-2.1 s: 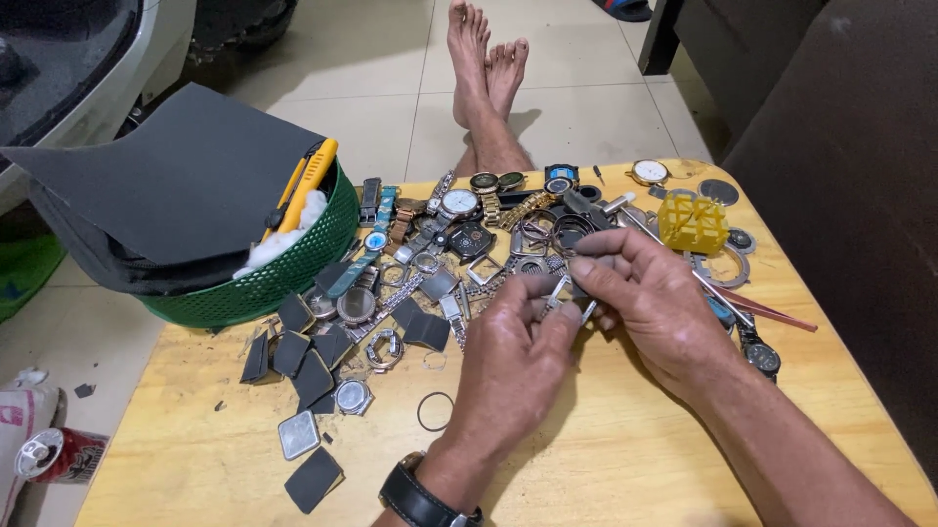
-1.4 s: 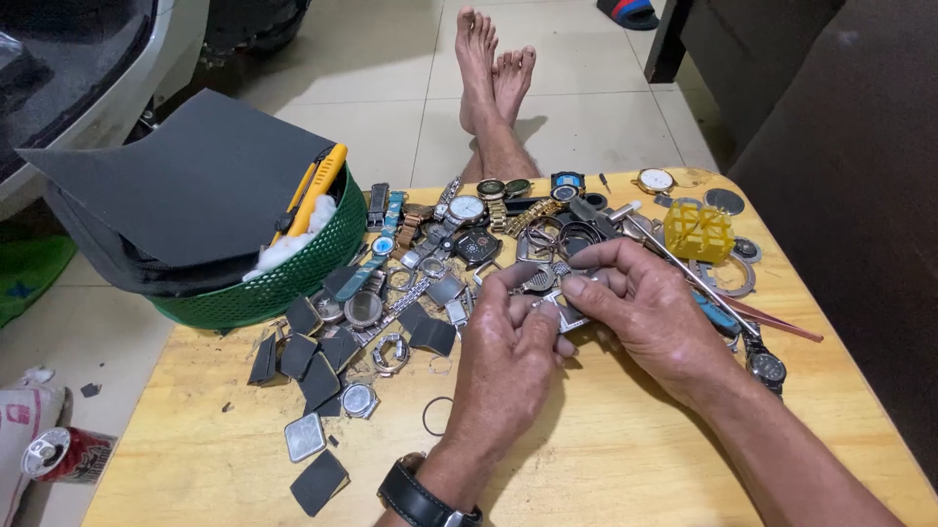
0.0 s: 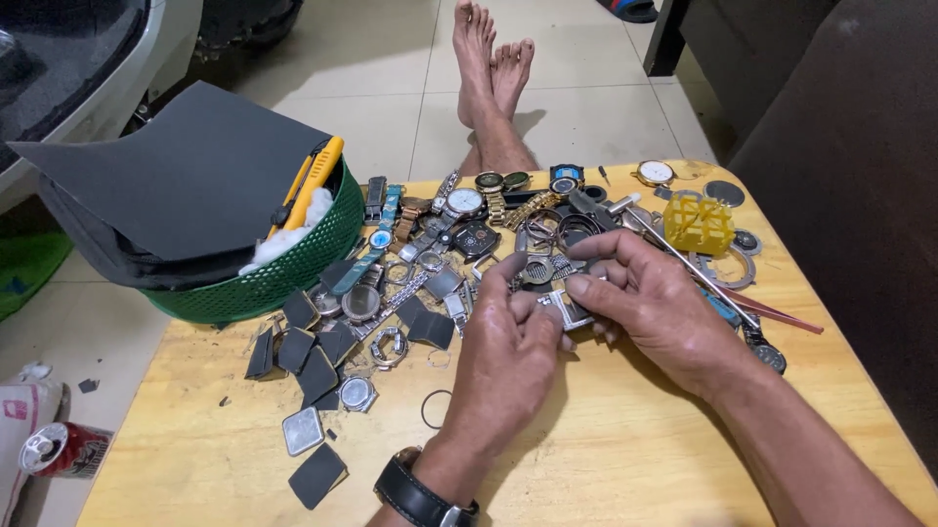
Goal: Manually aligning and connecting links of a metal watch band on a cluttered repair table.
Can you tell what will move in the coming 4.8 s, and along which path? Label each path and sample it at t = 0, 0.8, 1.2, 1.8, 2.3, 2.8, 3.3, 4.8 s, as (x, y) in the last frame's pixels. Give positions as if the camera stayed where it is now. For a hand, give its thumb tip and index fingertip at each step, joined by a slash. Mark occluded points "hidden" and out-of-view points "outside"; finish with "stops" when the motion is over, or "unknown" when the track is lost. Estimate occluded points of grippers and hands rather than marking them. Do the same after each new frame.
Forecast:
silver square watch case with metal link band: (564, 307) (574, 298) (570, 288) (561, 289) (560, 290) (572, 298) stops
left hand: (555, 319)/(518, 249) (566, 314)/(564, 282) (565, 306)/(562, 291) (551, 294)/(550, 280) (549, 297)/(548, 274) (557, 301)/(557, 282) (557, 303)/(560, 282) (560, 314)/(566, 288)
right hand: (576, 289)/(568, 255) (592, 268)/(590, 244) (590, 262)/(591, 242) (576, 278)/(578, 242) (569, 276)/(576, 251) (584, 259)/(589, 242) (575, 263)/(573, 247) (576, 272)/(576, 247)

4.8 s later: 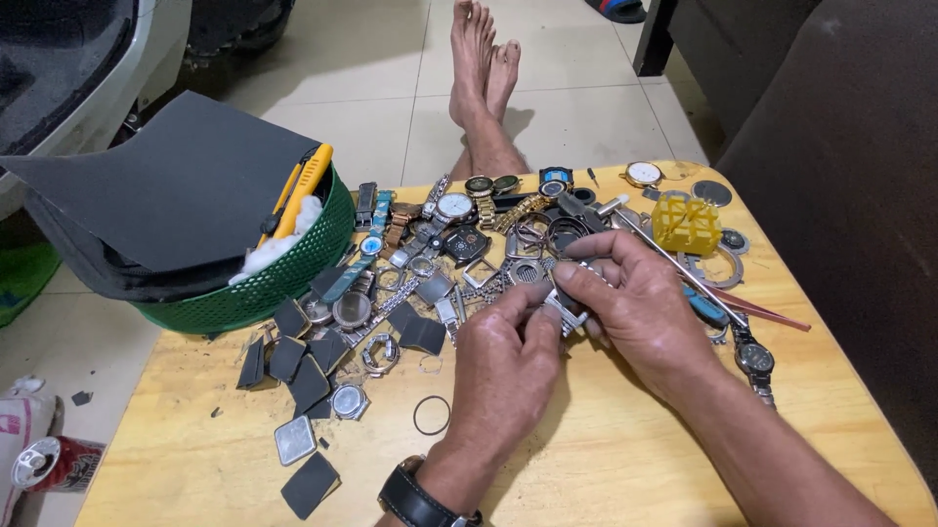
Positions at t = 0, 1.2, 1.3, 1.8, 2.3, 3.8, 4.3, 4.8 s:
left hand: (551, 321)/(557, 294) (546, 317)/(560, 295) (546, 318)/(560, 294) (539, 305)/(551, 289) (546, 305)/(533, 266) (528, 296)/(528, 270) (543, 304)/(533, 267) (539, 317)/(527, 270)
right hand: (567, 278)/(567, 253) (569, 277)/(581, 243) (571, 277)/(573, 251) (573, 286)/(563, 263) (560, 281)/(549, 266) (560, 297)/(551, 263) (567, 281)/(564, 269) (563, 292)/(554, 261)

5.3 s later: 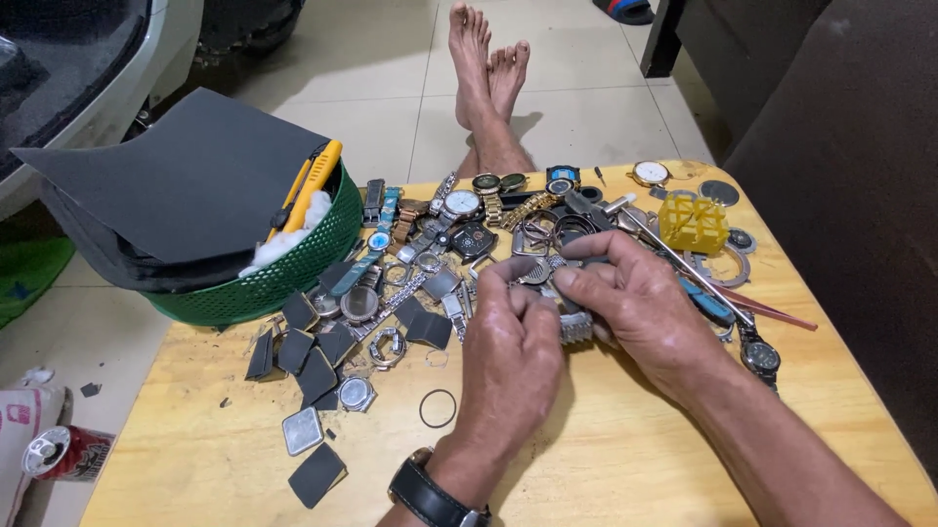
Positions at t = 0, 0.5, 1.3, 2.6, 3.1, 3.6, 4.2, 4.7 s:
silver square watch case with metal link band: (564, 312) (563, 305) (573, 306) (580, 314) (577, 315) (575, 309) (577, 311) (551, 288)
small folded dark sandpaper piece: (564, 299) (568, 286) hidden (571, 285) (562, 290) (564, 285) (567, 279) hidden
left hand: (541, 307)/(530, 263) (539, 298)/(525, 263) (562, 297)/(549, 270) (568, 324)/(538, 253) (567, 322)/(537, 251) (563, 318)/(532, 250) (565, 324)/(533, 251) (560, 327)/(515, 241)

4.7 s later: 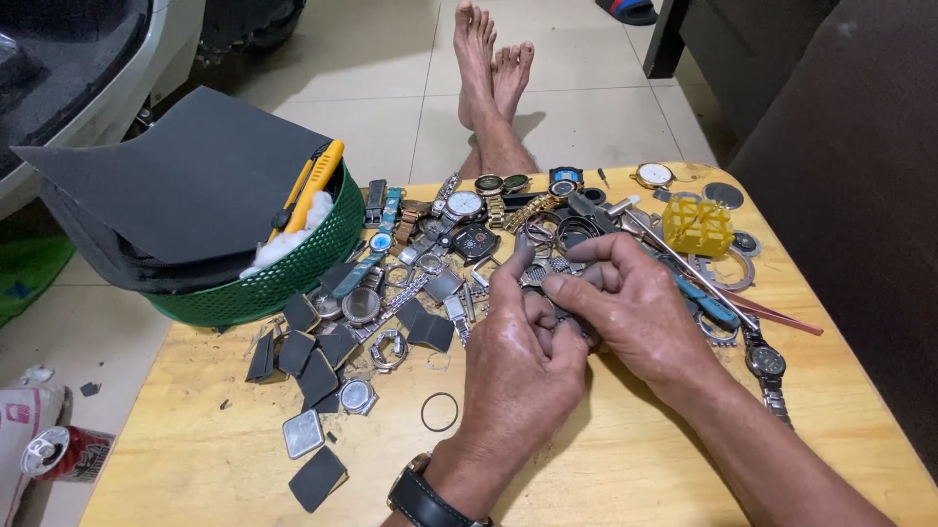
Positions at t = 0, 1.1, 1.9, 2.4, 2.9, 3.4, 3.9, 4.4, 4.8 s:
small folded dark sandpaper piece: hidden (581, 298) (569, 314) (569, 310) (577, 315) (577, 291) (580, 301) hidden hidden
left hand: (563, 333)/(518, 246) (554, 310)/(548, 279) (544, 299)/(548, 286) (549, 288)/(553, 307) (550, 304)/(543, 285) (551, 303)/(545, 268) (552, 299)/(549, 290) stops
right hand: (558, 287)/(568, 256) (581, 281)/(582, 251) (569, 296)/(569, 252) (576, 288)/(570, 257) (578, 297)/(562, 269) (582, 274)/(581, 257) (577, 283)/(575, 249) (573, 286)/(568, 253) (573, 277)/(575, 251)

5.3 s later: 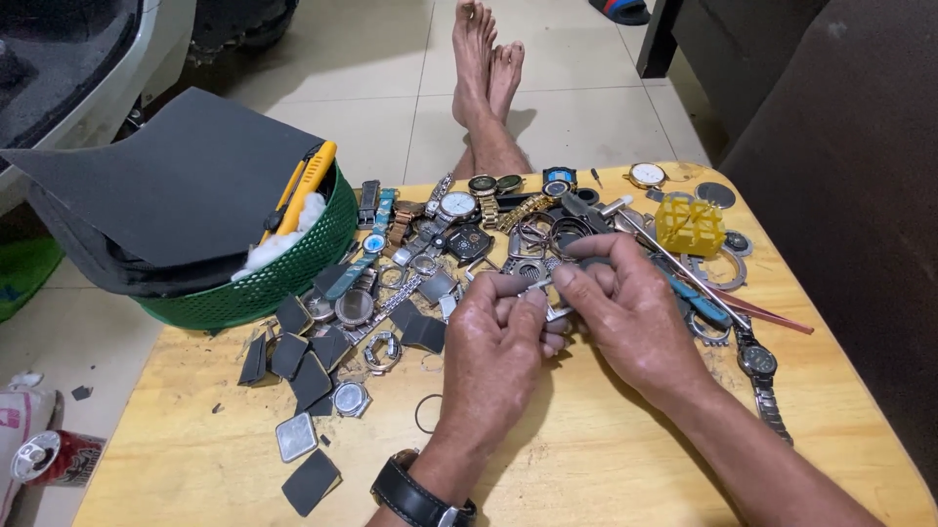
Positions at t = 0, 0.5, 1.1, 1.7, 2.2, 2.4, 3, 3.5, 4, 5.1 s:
silver square watch case with metal link band: (550, 299) (559, 300) (557, 299) (556, 302) (562, 296) (564, 303) (557, 301) (568, 312) (553, 293) (569, 306)
small folded dark sandpaper piece: hidden (572, 284) (569, 283) (561, 288) (574, 316) (569, 291) (569, 288) (567, 294) hidden (570, 285)
left hand: (544, 302)/(542, 289) (556, 311)/(552, 303) (556, 310)/(551, 300) (553, 308)/(547, 298) (544, 304)/(547, 294) (547, 307)/(550, 294) (544, 303)/(544, 293) (557, 311)/(562, 305) (535, 296)/(542, 289) (564, 315)/(570, 303)

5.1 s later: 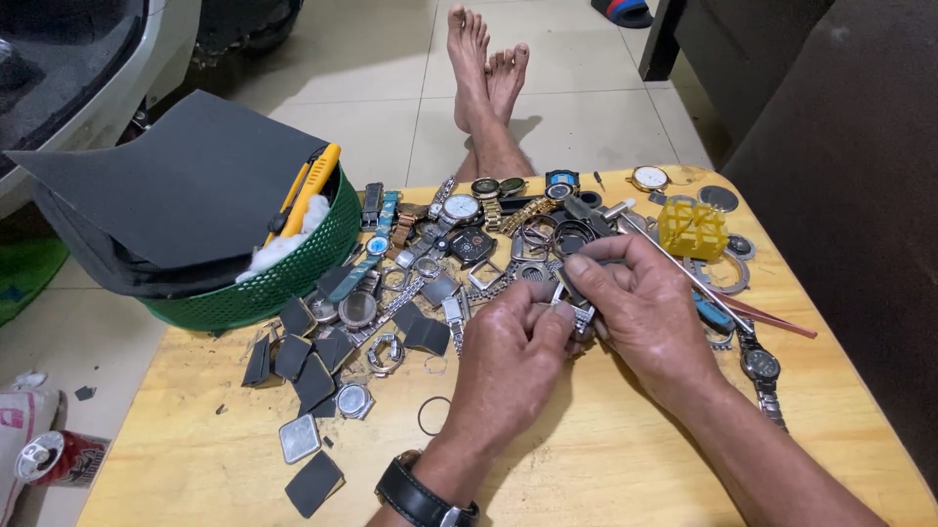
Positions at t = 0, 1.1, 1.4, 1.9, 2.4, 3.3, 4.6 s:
left hand: (566, 316)/(572, 305) (561, 314)/(566, 302) (560, 317)/(566, 305) (558, 313)/(566, 310) (559, 314)/(565, 306) (554, 310)/(559, 300) (557, 298)/(564, 319)

